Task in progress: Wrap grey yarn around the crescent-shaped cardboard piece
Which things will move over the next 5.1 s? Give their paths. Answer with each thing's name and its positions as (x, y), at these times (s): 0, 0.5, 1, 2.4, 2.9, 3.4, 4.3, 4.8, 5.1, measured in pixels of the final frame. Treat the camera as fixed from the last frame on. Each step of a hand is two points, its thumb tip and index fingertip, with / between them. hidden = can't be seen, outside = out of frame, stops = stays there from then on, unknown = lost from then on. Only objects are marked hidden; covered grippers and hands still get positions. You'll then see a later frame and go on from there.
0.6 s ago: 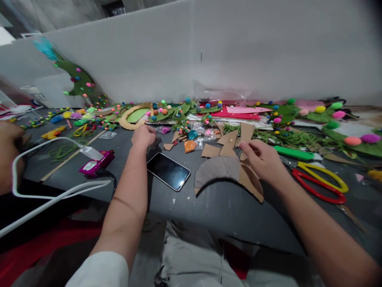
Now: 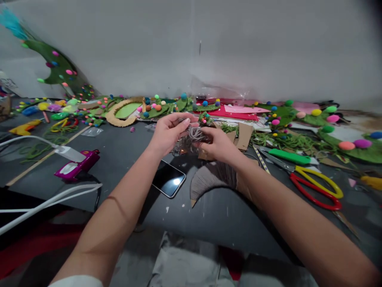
tangled grey yarn bundle: (190, 140) (192, 144) (181, 142) (159, 144) (162, 141) (144, 134) (186, 143) (151, 132) (159, 138)
grey yarn strand: hidden hidden hidden (224, 134) (264, 150) (307, 138) (205, 138) (323, 133) (299, 136)
left hand: (191, 121)/(193, 116) (187, 132)/(191, 129) (140, 112)/(141, 104) (196, 142)/(194, 143) (155, 130)/(153, 126) (140, 119)/(139, 117) (183, 138)/(188, 134) (143, 132)/(141, 124) (152, 137)/(152, 127)
right hand: (195, 145)/(195, 136) (207, 139)/(209, 137) (219, 123)/(216, 124) (231, 122)/(232, 129) (267, 145)/(272, 138) (334, 107)/(339, 134) (204, 133)/(204, 140) (349, 128)/(350, 126) (317, 120)/(320, 130)

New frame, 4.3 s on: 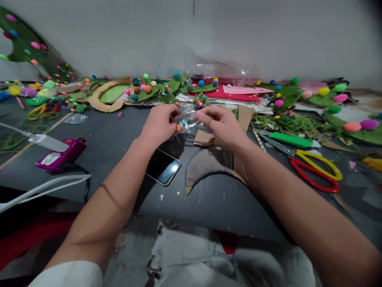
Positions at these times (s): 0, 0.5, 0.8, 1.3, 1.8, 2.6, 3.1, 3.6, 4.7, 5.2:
tangled grey yarn bundle: (179, 128) (141, 117) (149, 123) (159, 129) (153, 123) (155, 124) (139, 123) stops
grey yarn strand: (200, 121) (336, 109) (306, 114) (200, 130) (190, 125) (217, 116) (287, 118) (243, 146) (279, 133) (280, 137)
left hand: (175, 123)/(181, 118) (131, 117)/(128, 108) (142, 122)/(141, 112) (163, 133)/(168, 122) (160, 120)/(165, 118) (151, 118)/(157, 114) (141, 114)/(137, 105) (234, 152)/(239, 136) (234, 132)/(239, 135) (244, 149)/(247, 142)
right hand: (198, 115)/(198, 123) (362, 104)/(367, 100) (328, 95)/(332, 106) (198, 134)/(200, 130) (188, 128)/(188, 130) (208, 108)/(207, 116) (292, 92)/(289, 101) (251, 152)/(247, 155) (318, 110)/(308, 115) (311, 119)/(300, 118)

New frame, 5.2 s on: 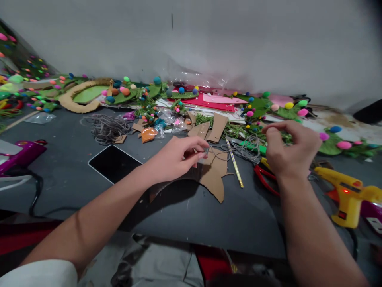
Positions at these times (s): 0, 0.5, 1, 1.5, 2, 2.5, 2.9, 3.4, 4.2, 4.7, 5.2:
yarn-wrapped cardboard crescent: (187, 171) (187, 171) (187, 171) (191, 171) (193, 162) (202, 114) (198, 112) (196, 120) (202, 121) (200, 120) (195, 117)
grey yarn strand: (239, 147) (214, 153) (206, 155) (204, 166) (208, 160) (216, 140) (207, 145) (198, 154) stops
left hand: (205, 157)/(210, 151) (205, 158)/(208, 158) (202, 160)/(202, 162) (198, 184)/(201, 158) (195, 173)/(207, 155) (204, 150)/(202, 150) (199, 146)/(191, 152) (197, 156)/(191, 156) (198, 155)/(192, 153) (198, 155)/(186, 156) (199, 161)/(185, 153)
right hand: (265, 132)/(257, 130) (218, 156)/(219, 160) (204, 163)/(203, 164) (213, 177)/(210, 178) (211, 165)/(215, 161) (219, 141)/(221, 149) (210, 150)/(219, 160) (202, 157)/(202, 158) (204, 157)/(204, 157) (207, 154)/(212, 153) (202, 155)/(206, 158)

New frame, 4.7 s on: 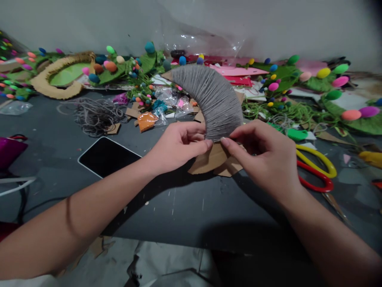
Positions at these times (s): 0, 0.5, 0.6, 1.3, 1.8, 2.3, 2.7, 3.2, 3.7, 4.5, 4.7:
yarn-wrapped cardboard crescent: (216, 96) (208, 91) (207, 90) (201, 99) (203, 98) (203, 99) (206, 100) (208, 103) (208, 100) (207, 104) (205, 102)
grey yarn strand: (217, 141) (216, 144) (213, 142) (213, 148) (215, 144) (215, 141) (219, 143) (218, 142) (217, 141) (236, 136) (236, 135)
left hand: (215, 146)/(198, 147) (217, 153)/(197, 143) (213, 149)/(193, 141) (210, 143)/(198, 137) (217, 158)/(217, 137) (215, 147)/(215, 134) (215, 142)/(209, 137) (216, 145)/(214, 142) (218, 144)/(214, 141) (212, 139)/(202, 141) (212, 139)/(205, 139)
right hand: (226, 142)/(233, 141) (220, 145)/(225, 149) (220, 144)/(225, 148) (215, 151)/(219, 153) (218, 146)/(219, 148) (218, 143)/(238, 137) (221, 149)/(236, 120) (222, 144)/(228, 126) (219, 143)/(228, 127) (242, 140)/(242, 142) (242, 139)/(241, 141)

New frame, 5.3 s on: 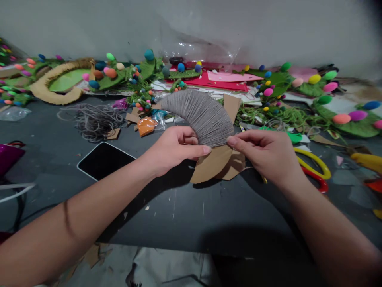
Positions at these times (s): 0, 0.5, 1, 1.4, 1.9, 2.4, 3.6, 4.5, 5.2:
yarn-wrapped cardboard crescent: (208, 112) (206, 122) (200, 158) (204, 160) (205, 156) (194, 122) (200, 131) (199, 148) (202, 144)
grey yarn strand: (228, 143) (224, 147) (218, 166) (227, 166) (235, 154) (214, 154) (211, 152) (217, 152) (216, 150)
left hand: (214, 152)/(193, 149) (214, 160)/(204, 158) (217, 188)/(215, 147) (219, 197)/(205, 155) (225, 192)/(208, 150) (215, 136)/(193, 122) (213, 145)/(195, 122) (206, 165)/(202, 143) (216, 163)/(197, 141)
right hand: (228, 141)/(232, 147) (222, 146)/(239, 158) (213, 171)/(231, 178) (221, 167)/(234, 177) (233, 151)/(234, 159) (213, 157)/(214, 153) (216, 165)/(214, 160) (222, 157)/(222, 154) (219, 153)/(222, 155)

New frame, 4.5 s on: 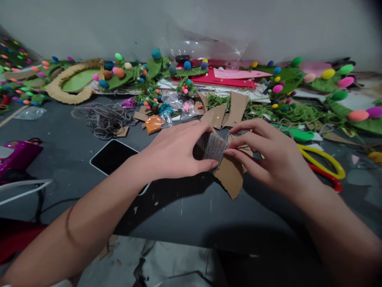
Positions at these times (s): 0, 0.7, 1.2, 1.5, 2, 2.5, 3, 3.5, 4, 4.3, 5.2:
yarn-wrapped cardboard crescent: (208, 145) (210, 141) (206, 138) (208, 139) (202, 108) (194, 101) (209, 127) (211, 136) (214, 135) (213, 137) (214, 145)
grey yarn strand: (226, 150) (225, 148) (227, 143) (233, 142) (218, 144) (213, 142) (225, 143) (229, 145) (232, 143) (236, 141) (241, 150)
left hand: (215, 163)/(210, 141) (225, 161)/(205, 139) (217, 161)/(204, 137) (224, 163)/(209, 138) (223, 119)/(202, 111) (213, 106)/(189, 104) (222, 141)/(208, 121) (220, 150)/(214, 129) (227, 156)/(214, 129) (227, 158)/(213, 129) (229, 171)/(217, 139)
right hand: (231, 154)/(231, 151) (228, 151)/(231, 152) (226, 143)/(229, 146) (228, 143)/(225, 145) (221, 153)/(222, 144) (212, 154)/(207, 154) (231, 152)/(227, 146) (232, 150)/(234, 147) (236, 147)/(238, 148) (239, 145)/(243, 145) (238, 151)/(246, 150)

